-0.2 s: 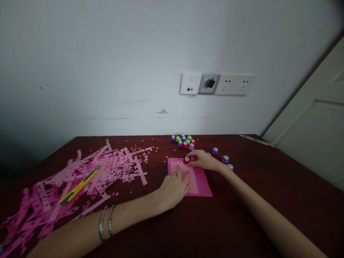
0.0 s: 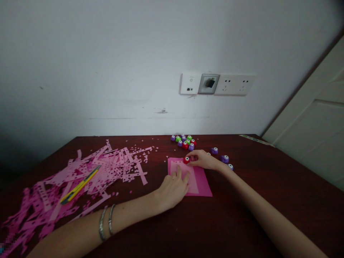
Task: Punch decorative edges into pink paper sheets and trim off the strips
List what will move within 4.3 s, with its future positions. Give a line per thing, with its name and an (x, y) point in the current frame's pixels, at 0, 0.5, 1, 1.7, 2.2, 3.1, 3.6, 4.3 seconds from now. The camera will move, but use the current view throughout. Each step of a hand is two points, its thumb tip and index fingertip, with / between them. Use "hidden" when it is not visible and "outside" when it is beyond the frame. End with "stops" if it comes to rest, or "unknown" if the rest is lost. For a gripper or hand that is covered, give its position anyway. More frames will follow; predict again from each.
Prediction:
light pink paper sheet: (190, 179) (190, 179) (190, 179) (190, 179) (190, 179) (190, 179) (190, 179) (186, 171)
left hand: (189, 185)/(188, 172) (189, 184)/(189, 170) (186, 155)/(181, 162) (188, 162)/(183, 165) (185, 163)/(182, 164) (185, 162)/(182, 165) (192, 183)/(187, 171) (200, 195)/(192, 174)
right hand: (188, 163)/(186, 160) (190, 163)/(187, 157) (186, 156)/(194, 163) (186, 159)/(195, 165) (185, 159)/(196, 165) (185, 159)/(194, 166) (190, 162)/(188, 158) (189, 163)/(185, 160)

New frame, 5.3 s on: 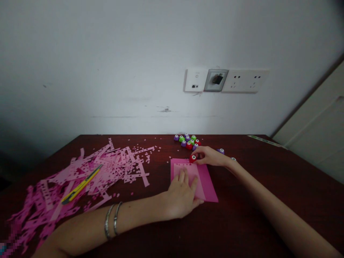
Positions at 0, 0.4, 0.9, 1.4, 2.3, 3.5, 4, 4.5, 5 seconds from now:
red craft punch: (193, 158) (202, 156) (217, 162) (223, 166) stops
purple craft punch: (184, 144) (184, 144) (184, 144) (184, 144) (184, 144) (183, 144) (183, 143) (187, 158) (188, 160)
left hand: (204, 200)/(197, 177) (204, 200)/(196, 177) (204, 200)/(196, 177) (204, 200)/(196, 176) (180, 156)/(178, 150) (182, 146)/(184, 143) (183, 146)/(181, 144) (188, 162)/(185, 158) (189, 164)/(187, 159)
right hand: (195, 163)/(192, 159) (203, 161)/(202, 158) (218, 167)/(218, 168) (226, 169)/(224, 168) (200, 165)/(202, 170) stops

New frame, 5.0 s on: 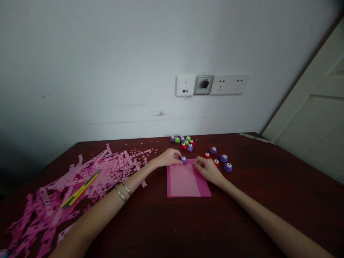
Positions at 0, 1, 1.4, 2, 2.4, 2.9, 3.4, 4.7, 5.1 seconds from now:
left hand: (184, 164)/(182, 160) (174, 172)/(174, 168) (175, 170)/(174, 170) (172, 168)/(171, 169) (171, 166)/(170, 167) (170, 163)/(169, 164) (172, 161)/(170, 162) (181, 174)/(172, 169) (181, 173)/(173, 170)
right hand: (195, 163)/(197, 168) (193, 169)/(192, 167) (192, 166)/(194, 169) (191, 166)/(193, 170) (190, 166)/(192, 170) (190, 164)/(193, 168) (188, 159)/(192, 163) (187, 162)/(184, 160) (188, 163)/(184, 157)

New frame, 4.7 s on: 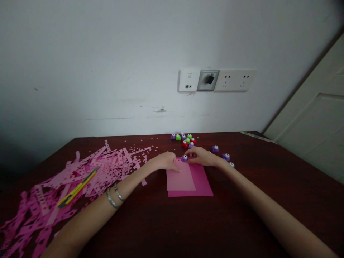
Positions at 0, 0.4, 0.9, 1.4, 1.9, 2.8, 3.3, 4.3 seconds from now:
light pink paper sheet: (180, 176) (180, 176) (180, 175) (180, 175) (180, 175) (187, 176) stops
purple craft punch: (184, 158) (185, 159) (184, 159) (184, 159) (185, 159) (185, 158) (185, 159) (196, 153)
left hand: (181, 172)/(172, 168) (182, 172)/(173, 168) (180, 146)/(172, 154) (188, 160)/(180, 162) (190, 160)/(180, 161) (188, 183)/(187, 169) stops
right hand: (188, 161)/(184, 158) (189, 161)/(184, 155) (186, 152)/(196, 159) (187, 160)/(192, 162) (186, 161)/(190, 163) (188, 160)/(186, 156) (188, 162)/(184, 158) (197, 157)/(195, 153)

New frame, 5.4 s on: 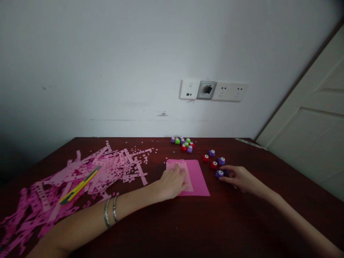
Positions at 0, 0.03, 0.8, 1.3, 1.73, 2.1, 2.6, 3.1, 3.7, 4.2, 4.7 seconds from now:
light pink paper sheet: (186, 176) (186, 176) (188, 178) (189, 184) (182, 179) stops
red craft punch: (184, 148) (184, 148) (184, 148) (184, 148) (184, 147) (184, 148) (181, 147) (180, 153) (184, 153) (182, 157) (184, 160)
left hand: (188, 184)/(184, 171) (189, 184)/(184, 171) (194, 188)/(188, 172) (191, 178)/(188, 165) (183, 150)/(183, 147) (185, 152)/(183, 150) (184, 151)/(180, 149) (182, 156)/(179, 155) (183, 154)/(183, 157) (179, 157)/(180, 161) (178, 165)/(175, 161)
right hand: (220, 176)/(219, 170) (220, 175)/(219, 169) (194, 161)/(192, 165) (195, 161)/(193, 165) (195, 161)/(194, 165) (195, 161)/(194, 165) (193, 156)/(191, 157) (185, 155)/(181, 155) (184, 158)/(181, 156) (184, 159)/(182, 156) (187, 161)/(184, 159)

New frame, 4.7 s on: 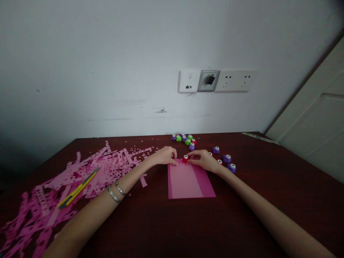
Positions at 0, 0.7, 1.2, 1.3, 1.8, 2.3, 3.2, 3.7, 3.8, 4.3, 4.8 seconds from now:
light pink paper sheet: (185, 179) (184, 182) (186, 175) (187, 175) (194, 181) (198, 178) (197, 176) (197, 173) stops
left hand: (179, 165)/(176, 160) (178, 172)/(176, 169) (178, 167)/(174, 166) (178, 169)/(174, 168) (182, 166)/(179, 168) (182, 165)/(179, 168) (182, 162)/(180, 165) (180, 160)/(180, 162) (180, 160)/(180, 162) (182, 160)/(180, 161) (180, 160)/(178, 164)
right hand: (189, 160)/(185, 157) (198, 164)/(195, 167) (194, 166)/(192, 165) (194, 164)/(193, 165) (194, 165)/(192, 169) (195, 163)/(193, 166) (194, 161)/(192, 163) (194, 159)/(191, 161) stops

